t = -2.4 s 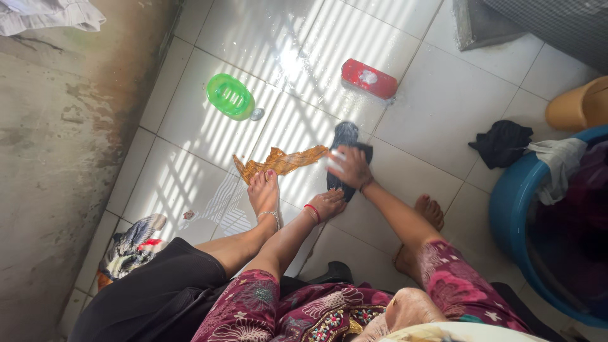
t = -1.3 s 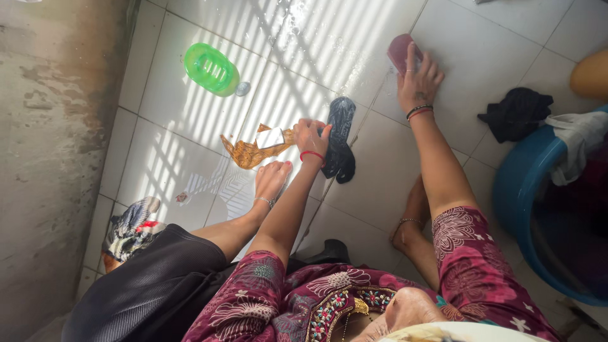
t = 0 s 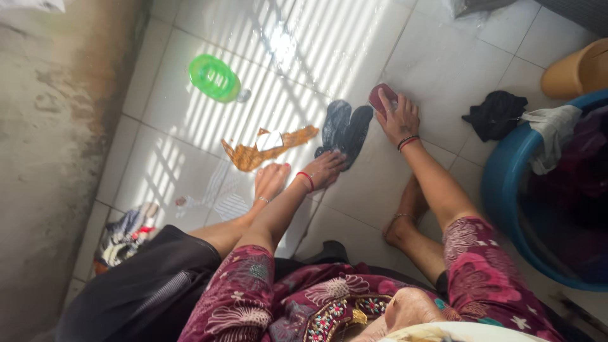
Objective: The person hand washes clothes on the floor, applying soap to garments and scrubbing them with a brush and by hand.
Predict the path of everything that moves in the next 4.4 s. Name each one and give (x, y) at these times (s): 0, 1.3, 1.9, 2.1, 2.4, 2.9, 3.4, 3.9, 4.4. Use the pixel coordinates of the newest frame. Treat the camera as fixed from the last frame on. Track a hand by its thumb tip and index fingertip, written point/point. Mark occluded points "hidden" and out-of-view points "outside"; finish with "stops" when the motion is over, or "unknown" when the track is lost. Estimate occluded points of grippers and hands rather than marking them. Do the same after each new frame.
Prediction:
red scrub brush: (384, 100) (351, 131) (364, 98) (361, 123) (352, 153) (390, 99) (420, 71) (392, 93) (350, 143)
pair of dark socks: (344, 135) (349, 126) (346, 133) (350, 123) (355, 118) (350, 123) (354, 127) (353, 123) (358, 120)
left hand: (335, 178)/(343, 168) (335, 172)/(340, 161) (335, 172)/(342, 159) (335, 170)/(341, 159) (337, 168)/(342, 156) (338, 167)/(344, 154) (339, 168)/(344, 155) (340, 168)/(344, 154) (341, 172)/(342, 162)
right hand: (380, 110)/(384, 85) (341, 138)/(335, 122) (349, 121)/(345, 103) (356, 127)/(348, 111) (349, 152)/(342, 134) (372, 119)/(371, 99) (393, 92)/(397, 70) (377, 112)/(377, 90) (346, 133)/(341, 119)

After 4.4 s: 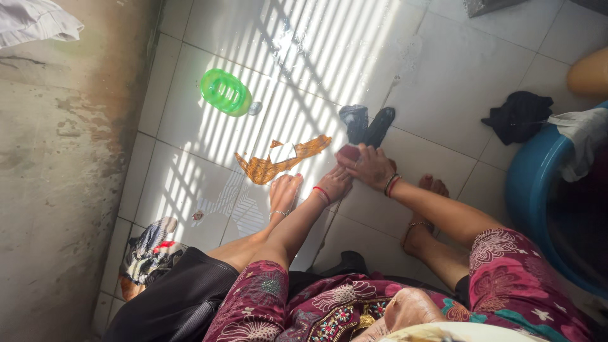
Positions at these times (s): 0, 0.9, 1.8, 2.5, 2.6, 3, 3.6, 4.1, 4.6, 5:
red scrub brush: (356, 157) (354, 131) (349, 155) (345, 152) (345, 140) (378, 93) (407, 123) (404, 125) (362, 153) (354, 143)
pair of dark socks: (365, 133) (359, 116) (359, 135) (358, 135) (357, 159) (353, 140) (365, 121) (356, 105) (359, 121) (360, 118)
left hand: (350, 185)/(350, 175) (352, 166)/(355, 156) (352, 181)/(359, 171) (352, 181)/(359, 172) (354, 183)/(361, 173) (357, 149)/(357, 141) (368, 101)/(369, 98) (350, 149)/(355, 144) (355, 168)/(358, 162) (359, 179)/(355, 171)
right hand: (352, 147)/(346, 133) (343, 141)/(343, 116) (337, 137)/(333, 119) (333, 154)/(327, 134) (335, 141)/(331, 121) (368, 98)/(387, 73) (389, 121)/(417, 100) (382, 125)/(406, 98) (343, 153)/(341, 132) (347, 115)/(349, 110)

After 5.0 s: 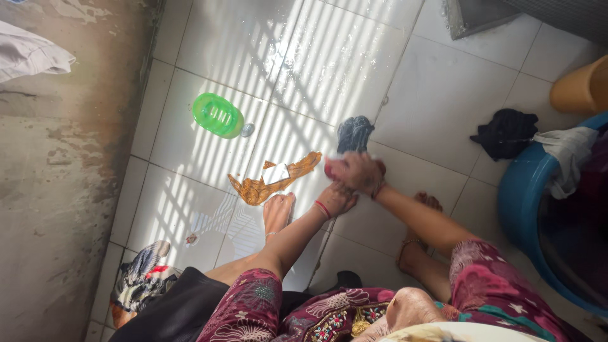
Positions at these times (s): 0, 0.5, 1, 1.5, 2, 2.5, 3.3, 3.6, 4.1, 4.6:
red scrub brush: (348, 168) (345, 159) (346, 98) (410, 114) (414, 155) (388, 214) stops
white soap bar: (275, 174) (275, 174) (275, 174) (275, 174) (275, 174) (293, 179) (318, 186) (322, 209) (346, 204) (346, 175)
pair of dark socks: (354, 141) (358, 143) (352, 152) (365, 146) (474, 123) (486, 142) hidden hidden hidden hidden
orange patterned sock: (273, 184) (273, 184) (273, 184) (273, 184) (273, 184) (268, 185) (313, 200) (327, 192) (351, 177) (340, 176)
gray striped cloth: (144, 275) (144, 275) (144, 275) (144, 275) (144, 275) (144, 275) (144, 275) (144, 275) (201, 307) (204, 272)
dark navy striped garment: hidden hidden hidden hidden hidden hidden hidden (263, 328) (263, 328) (263, 296)
left hand: (355, 200)/(351, 192) (358, 198)/(355, 191) (356, 195)/(356, 185) (357, 173)/(359, 171) (496, 153)/(502, 144) (275, 162)/(269, 158) (255, 165)/(248, 155) (203, 262)/(192, 257) (238, 281)/(209, 304) (233, 257)/(214, 269)
right hand: (341, 139)/(344, 134) (335, 146)/(330, 134) (338, 101)/(338, 89) (397, 121)/(430, 104) (400, 164)/(433, 146) (322, 173)/(324, 154) (322, 178)/(320, 165) (329, 197)/(327, 190) (346, 189)/(341, 178) (352, 190)/(345, 178)

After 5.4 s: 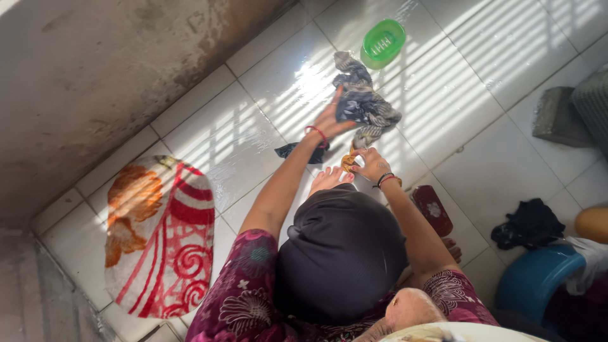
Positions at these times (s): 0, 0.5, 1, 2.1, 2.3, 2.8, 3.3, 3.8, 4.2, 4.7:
white soap bar: (359, 161) (388, 98) (400, 112) (389, 208) (438, 195) (446, 180) stops
orange patterned sock: (351, 162) (363, 171) stops
red and white floral mat: (160, 237) (153, 228) (148, 230) (485, 177) (480, 174) (487, 166) (474, 166) stops
gray striped cloth: (366, 103) (357, 94) (445, 55) stops
dark navy striped garment: (302, 151) (284, 115) stops
black cloth: (530, 224) (530, 224) (530, 224) (530, 224) (530, 224) (530, 224) (539, 232) (505, 243) (522, 236) (503, 248)
white cloth: (589, 261) (589, 261) (589, 261) (589, 261) (589, 261) outside hidden hidden hidden hidden
left hand: (349, 123)/(337, 85) (201, 146)/(173, 154) (143, 152)/(137, 152) (381, 178)/(389, 176) (381, 170)/(381, 166) (427, 177)/(434, 174) (520, 245)/(552, 238) (520, 251)/(537, 243) (534, 240)/(558, 238) (510, 255)/(538, 241)
right hand: (355, 165)/(357, 152) (385, 97)/(393, 91) (394, 112)/(402, 102) (386, 221)/(394, 205) (433, 202)/(453, 184) outside/(601, 252) outside outside outside outside

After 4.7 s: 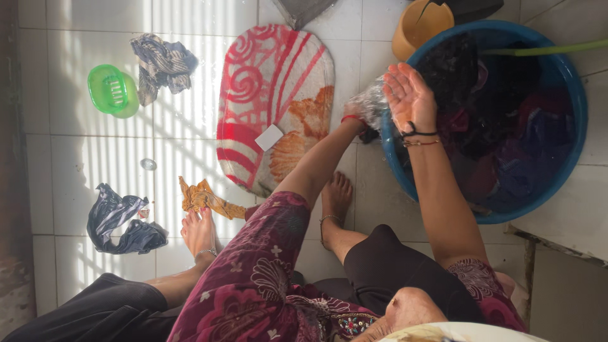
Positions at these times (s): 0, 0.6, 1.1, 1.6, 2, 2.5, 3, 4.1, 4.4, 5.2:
white soap bar: (269, 138) (269, 138) (269, 138) (269, 138) (269, 138) (269, 138) (269, 138) (250, 133) (255, 159) (275, 176)
black cloth: (369, 125) (371, 110) (361, 127) (421, 63) hidden hidden hidden hidden hidden hidden
left hand: (371, 127)/(374, 99) (375, 119)/(383, 83) (354, 130)/(360, 109) (421, 88)/(420, 36) (312, 87)/(308, 64) (236, 141)/(231, 130) (249, 173)/(231, 153) (236, 173)/(218, 155) (224, 170)/(211, 155) (223, 172)/(213, 156)
right hand: (417, 75)/(407, 71) (426, 86)/(412, 78) (404, 84)/(399, 72) (416, 115)/(424, 116) (414, 93)/(416, 83) (366, 86)/(354, 86) (401, 62)/(399, 55) (259, 144)/(243, 142) (250, 162)/(248, 153) (268, 178)/(269, 167)

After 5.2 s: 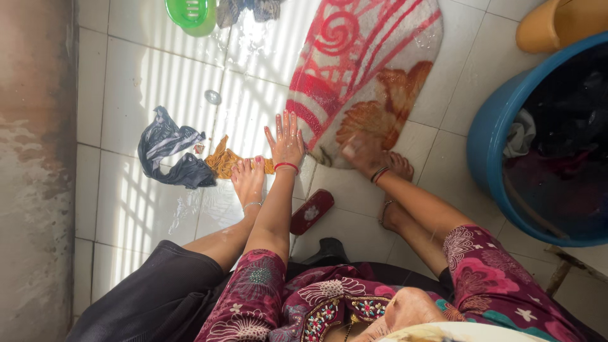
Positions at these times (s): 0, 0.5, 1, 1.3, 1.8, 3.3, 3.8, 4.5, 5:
white soap bar: (349, 150) (339, 151) (380, 103) (312, 126) (306, 139) (310, 140) (377, 105) (392, 70) (313, 41)
red and white floral mat: (364, 76) (364, 76) (364, 76) (364, 76) (364, 76) (350, 93) (346, 96) (350, 93) (352, 98)
left hand: (299, 132)/(292, 113) (301, 132)/(296, 112) (300, 127)/(292, 112) (298, 128)/(299, 117) (298, 130)/(278, 111) (292, 124)/(293, 130) (289, 118)/(284, 122) (290, 111)/(286, 115) (284, 120)/(279, 104)
right hand: (340, 150)/(344, 139) (338, 144)/(354, 128) (363, 107)/(387, 85) (308, 135)/(310, 105) (303, 141)/(306, 115) (314, 141)/(315, 125) (366, 108)/(375, 95) (380, 74)/(389, 60) (307, 49)/(307, 28)

